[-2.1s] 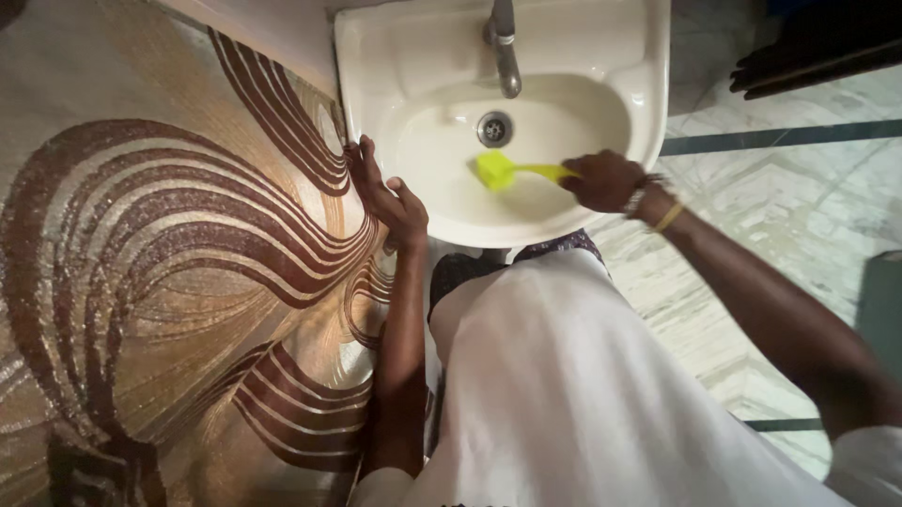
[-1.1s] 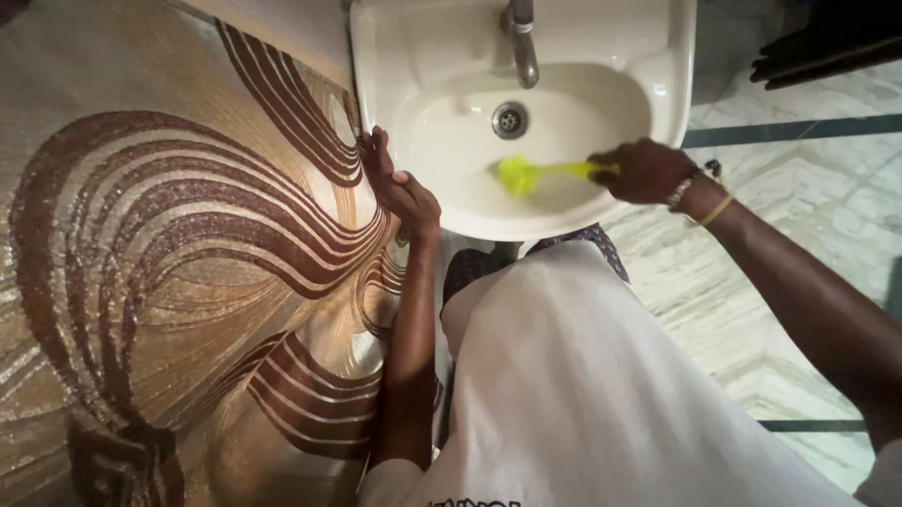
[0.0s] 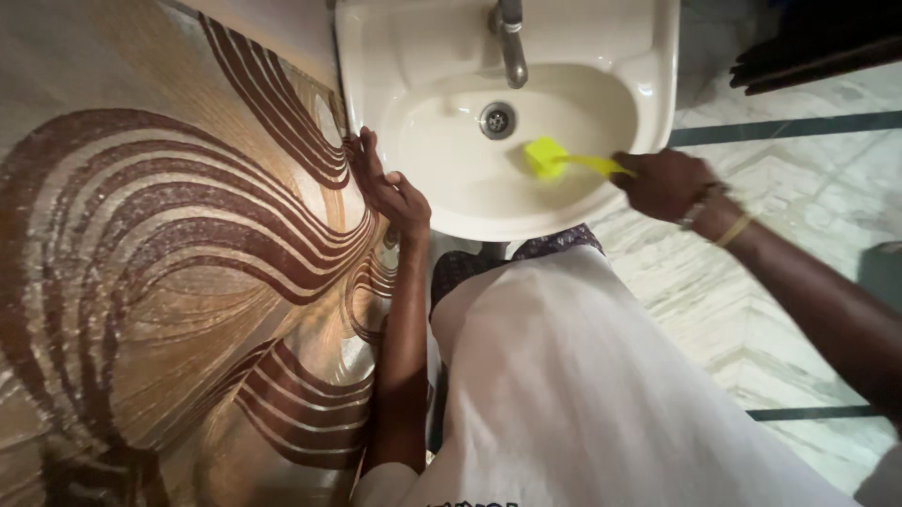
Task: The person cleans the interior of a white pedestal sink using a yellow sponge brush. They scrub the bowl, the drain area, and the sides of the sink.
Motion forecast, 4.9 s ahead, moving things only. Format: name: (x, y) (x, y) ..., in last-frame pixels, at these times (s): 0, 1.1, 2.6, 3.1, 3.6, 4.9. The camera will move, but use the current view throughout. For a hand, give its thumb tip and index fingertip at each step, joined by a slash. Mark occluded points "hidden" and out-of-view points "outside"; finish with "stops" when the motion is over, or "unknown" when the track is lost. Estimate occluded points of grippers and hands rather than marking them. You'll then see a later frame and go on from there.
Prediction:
yellow scrub brush: (581, 161) (615, 133) (613, 170) (650, 165) (665, 167) (692, 163)
left hand: (388, 172)/(368, 132) (396, 175)/(373, 136) (513, 52)/(527, 7) (536, 23)/(537, 12) (482, 98)/(493, 109) (527, 110)/(521, 118)
right hand: (615, 178)/(614, 159) (649, 165)/(649, 135) (649, 217)/(648, 212) (678, 216)/(672, 219) (689, 216)/(674, 225) (714, 219)/(696, 223)

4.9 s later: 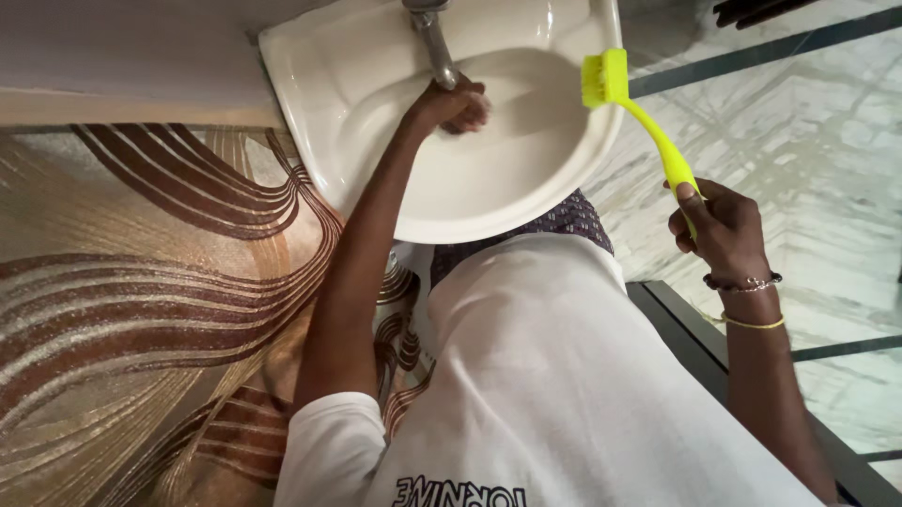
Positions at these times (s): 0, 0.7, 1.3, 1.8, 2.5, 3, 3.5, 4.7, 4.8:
yellow scrub brush: (651, 127) (633, 133) (615, 139) (620, 133) (619, 133) (615, 136) (509, 156) (515, 137) (515, 139)
left hand: (480, 95)/(478, 103) (468, 106)/(466, 122) (472, 102)/(478, 104) (379, 123)/(379, 139) (423, 178)/(422, 178) (476, 134)/(475, 143) (435, 106)/(441, 108) (426, 16)/(431, 5) (423, 12)/(427, 5)
right hand: (682, 185)/(668, 189) (673, 187)/(658, 195) (651, 191)/(640, 198) (657, 187)/(644, 196) (656, 188)/(647, 194) (651, 188)/(642, 194) (542, 180)/(529, 202) (553, 167)/(538, 186) (555, 167)/(539, 186)

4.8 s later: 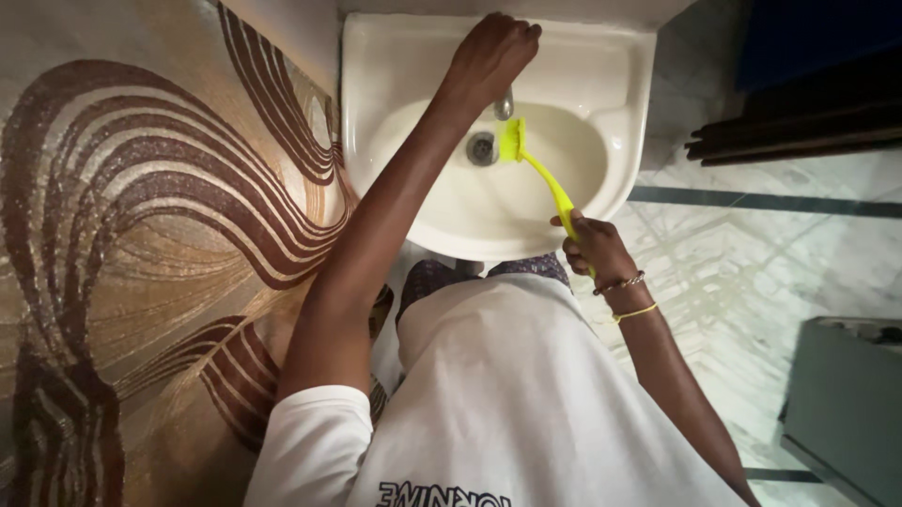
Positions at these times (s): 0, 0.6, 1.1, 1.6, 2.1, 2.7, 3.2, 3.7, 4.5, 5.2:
yellow scrub brush: (548, 179) (582, 174) (553, 169) (523, 147) (550, 171) (540, 171) (500, 189) (484, 199) (484, 185) (472, 160)
left hand: (510, 50)/(516, 47) (491, 57)/(486, 66) (428, 70)/(451, 27) (399, 151)/(404, 181) (425, 123)/(427, 117) (413, 192)/(418, 170) (391, 237)/(381, 280) (407, 266)/(397, 278) (404, 275)/(401, 278) (396, 270)/(394, 269)
right hand: (575, 213)/(553, 226) (604, 219)/(607, 219) (574, 198)/(580, 172) (551, 172)/(553, 146) (582, 195)/(584, 170) (568, 199)/(570, 175) (535, 202)/(535, 183) (518, 219)/(517, 199) (518, 205)/(529, 198) (496, 182)/(519, 171)

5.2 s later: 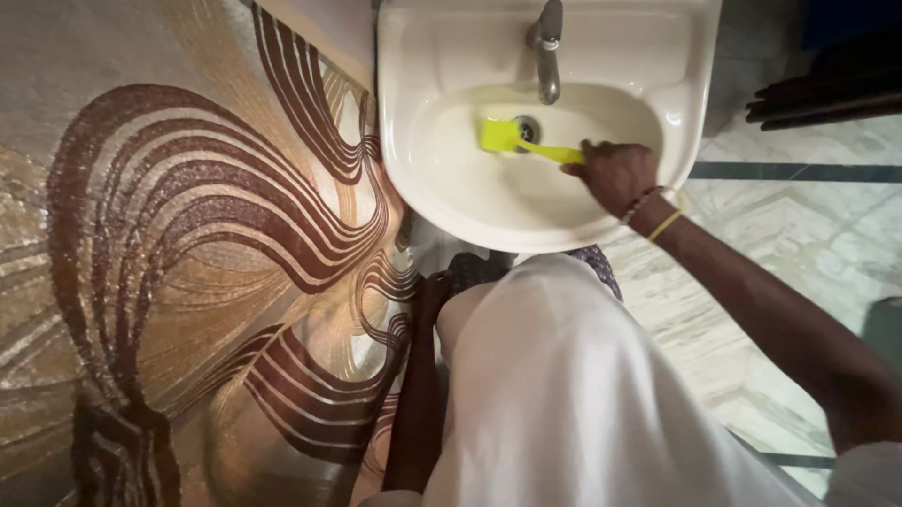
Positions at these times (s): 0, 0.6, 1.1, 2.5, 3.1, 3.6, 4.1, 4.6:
yellow scrub brush: (540, 149) (592, 134) (566, 126) (605, 192) (507, 172) (505, 142) (536, 154) (605, 136)
left hand: (454, 267)/(451, 267) (457, 256)/(457, 252) (456, 256)/(452, 251) (465, 264)/(461, 265) (461, 259)/(456, 259) (461, 257)/(454, 256) (466, 257)/(458, 257) (486, 255)/(479, 256)
right hand: (567, 170)/(590, 158) (631, 156)/(644, 148) (612, 149)/(621, 132) (668, 207)/(652, 200) (553, 191)/(556, 191) (544, 164)/(564, 174) (572, 168)/(587, 174) (647, 148)/(671, 140)

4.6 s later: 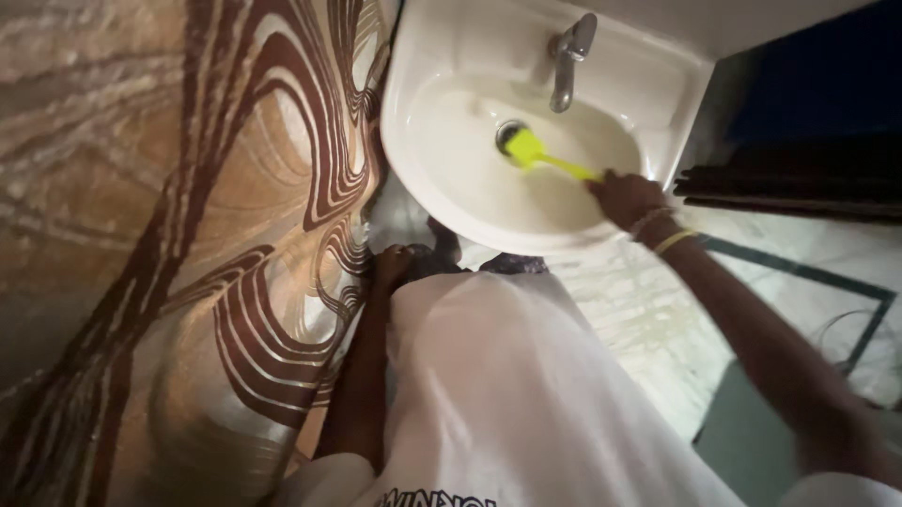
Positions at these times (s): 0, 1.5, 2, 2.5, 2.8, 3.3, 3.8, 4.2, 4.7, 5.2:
yellow scrub brush: (555, 162) (566, 193) (560, 187) (568, 192) (531, 166) (500, 170) (522, 189) (538, 215) (538, 220) (548, 225)
left hand: (417, 244)/(409, 243) (442, 101)/(428, 58) (448, 95)/(437, 51) (451, 101)/(437, 60) (450, 99)/(442, 59) (448, 95)/(441, 57) (443, 91)/(439, 55) stops
right hand: (587, 183)/(608, 184) (583, 232)/(588, 204) (573, 230)/(579, 202) (581, 230)/(587, 205) (542, 208)/(550, 183) (521, 204)/(521, 186) (547, 225)/(546, 197) (566, 251)/(562, 219) (573, 255)/(561, 218) (579, 262)/(572, 227)

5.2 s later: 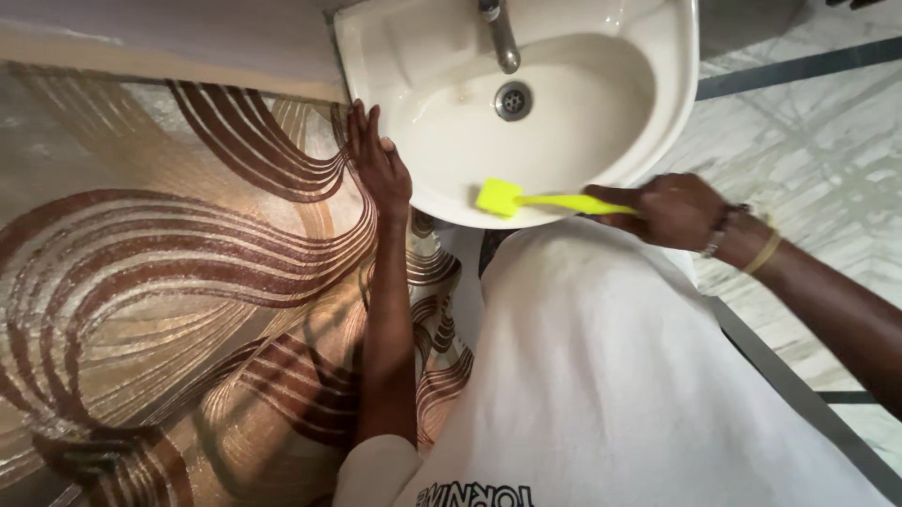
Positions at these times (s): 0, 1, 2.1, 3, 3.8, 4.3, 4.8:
yellow scrub brush: (552, 200) (599, 201) (641, 176) (769, 142) (717, 112) (701, 58) (673, 81)
left hand: (382, 137)/(375, 106) (383, 138)/(377, 106) (385, 134)/(377, 103) (410, 135)/(395, 107) (417, 138)/(399, 112) stops
right hand: (604, 226)/(584, 187) (655, 224)/(626, 183) (718, 192)/(683, 159) (767, 224)/(798, 169) (730, 186)/(741, 129) (721, 133)/(731, 70) (689, 147)/(702, 85)

